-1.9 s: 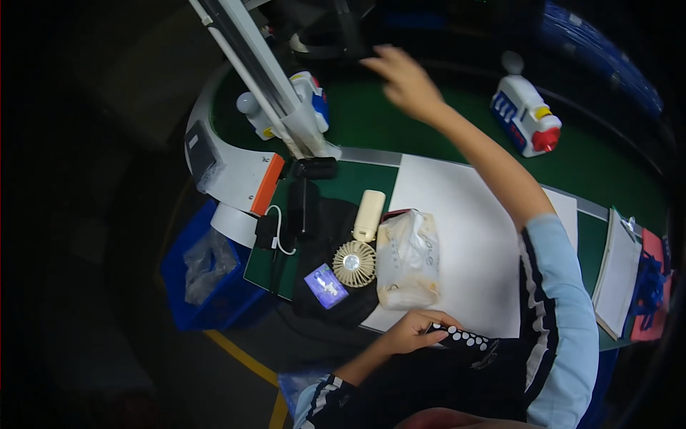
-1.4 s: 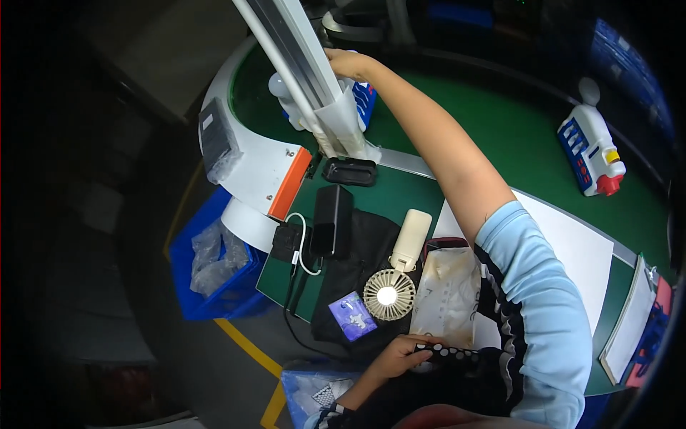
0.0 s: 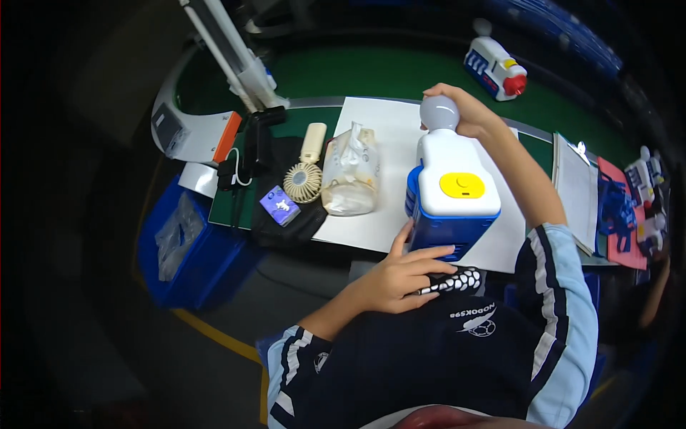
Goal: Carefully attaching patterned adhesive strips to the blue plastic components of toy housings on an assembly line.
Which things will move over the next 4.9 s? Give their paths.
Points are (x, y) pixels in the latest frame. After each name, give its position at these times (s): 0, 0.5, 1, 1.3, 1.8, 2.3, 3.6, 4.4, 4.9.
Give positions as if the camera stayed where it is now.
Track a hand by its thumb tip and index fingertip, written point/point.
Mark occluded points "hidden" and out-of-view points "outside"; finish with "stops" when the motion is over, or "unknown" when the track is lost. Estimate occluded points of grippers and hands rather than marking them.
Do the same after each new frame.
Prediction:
black adhesive pad sheet with white dots: (452, 283) (462, 227) (460, 222) (464, 223) (459, 221) (458, 225) (461, 231) stops
blue and white toy housing: (450, 188) (445, 151) (440, 147) (444, 148) (438, 148) (438, 154) stops
left hand: (430, 295)/(426, 291) (457, 210)/(455, 212) (452, 200)/(448, 198) (462, 211)/(454, 198) (456, 216)/(446, 207) (461, 219)/(447, 214) (457, 226)/(440, 224) stops
right hand: (426, 83)/(424, 89) (439, 105)/(431, 107) (468, 224)/(476, 199) (475, 221)/(482, 191) (486, 218)/(495, 200) (490, 213)/(493, 209) (477, 190)/(474, 189) (474, 193)/(474, 191) (472, 226)/(485, 204)

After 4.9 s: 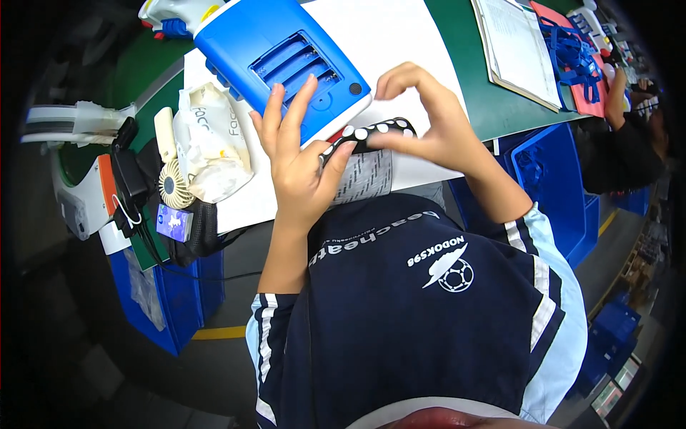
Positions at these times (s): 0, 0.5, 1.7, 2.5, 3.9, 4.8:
left hand: (355, 144)/(328, 157) (351, 141)/(335, 147) (356, 151)/(340, 153) (360, 151)/(343, 154) (351, 151)/(325, 159) (368, 158)/(334, 163)
right hand: (379, 137)/(384, 100) (387, 147)/(393, 114) outside outside (268, 25)/(275, 8) (221, 18)/(226, 19)

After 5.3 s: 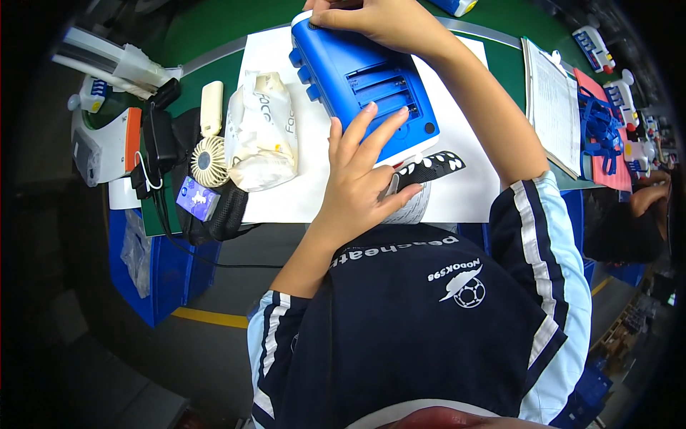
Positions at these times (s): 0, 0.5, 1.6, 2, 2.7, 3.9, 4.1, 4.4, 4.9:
black adhesive pad sheet with white dots: (418, 179) (415, 178) (416, 182) (409, 200) (410, 200) (408, 190) (410, 189) (382, 196) (355, 207)
blue and white toy housing: (364, 90) (369, 84) (378, 93) (375, 86) (366, 86) (403, 53) (389, 61) (354, 79) (300, 109)
blue and white toy housing: (456, 6) hidden hidden hidden hidden (505, 0) (501, 21) (496, 75) (507, 72)
left hand: (413, 191)/(387, 183) (407, 175)/(374, 185) (403, 171)/(387, 171) (409, 169)/(397, 156) (413, 169)/(403, 154) (381, 189)/(366, 180) (381, 186)/(375, 172) (350, 194)/(354, 175) (312, 196)/(323, 160)
right hand: (320, 17)/(323, 18) (417, 133)/(424, 105) (451, 147)/(464, 136) (389, 145)/(392, 133) (388, 144)/(394, 133) (541, 1)/(543, 5) (563, 27)/(578, 27) (551, 87)/(586, 84) (392, 121)/(336, 150)

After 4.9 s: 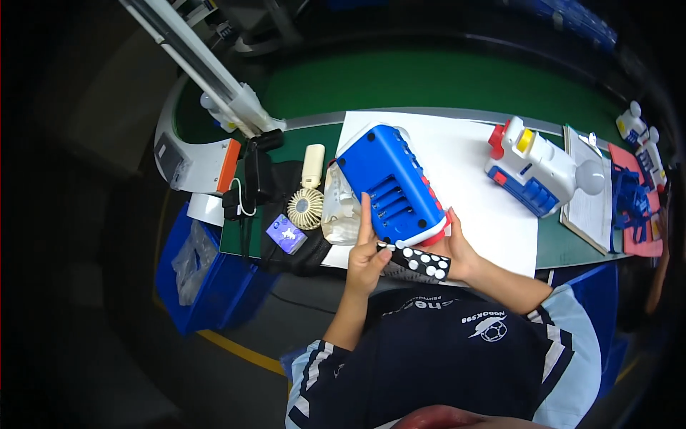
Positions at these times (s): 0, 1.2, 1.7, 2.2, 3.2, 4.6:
black adhesive pad sheet with white dots: (416, 264) (406, 264) (419, 277) (437, 270) (496, 269) (485, 278)
blue and white toy housing: (390, 187) (432, 56) (432, 56) hidden hidden hidden
blue and white toy housing: (534, 168) (534, 168) (526, 160) (495, 205) (485, 194) (468, 205)
left hand: (387, 249)/(398, 226) (384, 254)/(395, 247) (395, 269)/(397, 267) (419, 273)/(419, 257) (493, 282)/(492, 254) (479, 284)/(472, 266)
right hand: (450, 204)/(405, 222) (595, 220)/(602, 218) (530, 202)/(572, 162) (503, 190)/(500, 170) (507, 283)/(515, 260) (518, 236)/(514, 233)

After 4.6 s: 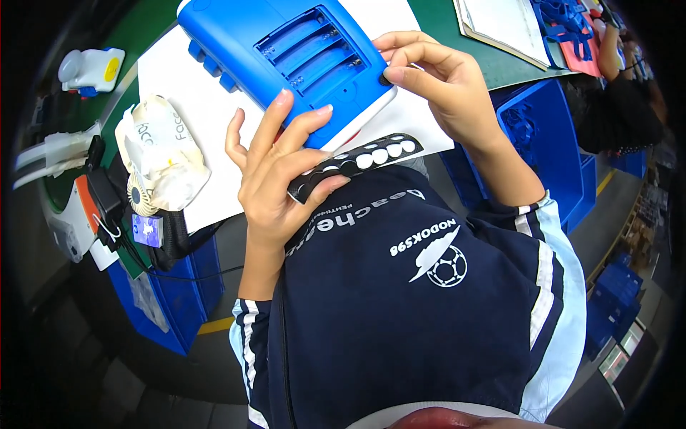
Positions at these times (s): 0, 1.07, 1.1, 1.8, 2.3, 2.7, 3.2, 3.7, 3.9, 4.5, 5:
black adhesive pad sheet with white dots: (359, 163) (338, 170) (336, 169) (350, 180) (350, 180) (350, 182) (333, 176) (329, 172) (329, 170) (355, 160) (360, 159)
blue and white toy housing: (292, 66) (285, 66) (283, 68) (255, 55) (252, 58) (248, 59) (264, 63) (263, 64) (262, 63) (248, 73) (236, 75)
left hand: (353, 176)/(326, 155) (348, 175)/(324, 162) (347, 176)/(323, 162) (348, 199)/(322, 177) (350, 199)/(321, 174) (351, 201)/(323, 177) (351, 192)/(319, 169) (346, 184)/(315, 162) (341, 182)/(314, 165) (350, 179)/(324, 167) (351, 180)/(326, 171)
right hand: (393, 75)/(385, 72) (357, 180)/(347, 152) (358, 178)/(349, 156) outside outside outside (346, 183)/(328, 139) (341, 171)/(310, 149) (343, 176)/(325, 160) outside outside

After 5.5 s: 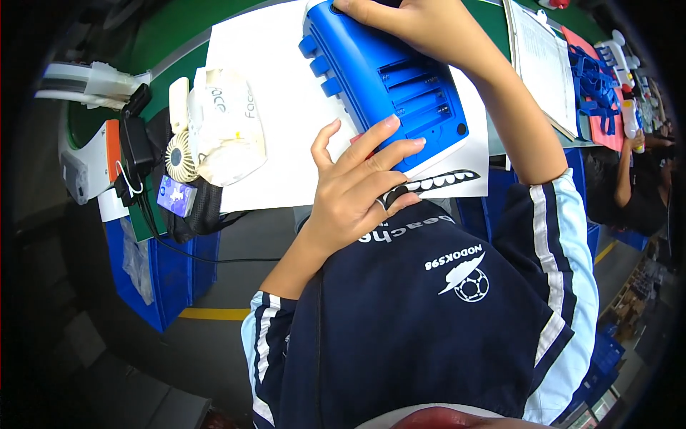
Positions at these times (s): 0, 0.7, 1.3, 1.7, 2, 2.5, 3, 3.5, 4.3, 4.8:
black adhesive pad sheet with white dots: (429, 186) (414, 191) (426, 181) (429, 186) (427, 185) (429, 190) (414, 199) (358, 202) (350, 175) (365, 170)
blue and white toy housing: (384, 84) (406, 75) (410, 85) (410, 100) (411, 99) (406, 105) (400, 76) (345, 19) outside outside
left hand: (415, 200)/(401, 185) (424, 197)/(405, 170) (422, 191)/(401, 173) (427, 201)/(405, 182) (426, 199)/(405, 180) (428, 204)/(408, 187) (397, 215)/(391, 188) (350, 214)/(342, 191) (330, 171)/(333, 166) (342, 161)/(338, 164)
right hand: (353, 5)/outside (415, 178)/(418, 153) (433, 185)/(435, 167) (431, 153)/(436, 143) (430, 149)/(438, 139) (427, 151)/(436, 146) (470, 113)/(434, 147) (411, 45)/(382, 48) outside outside

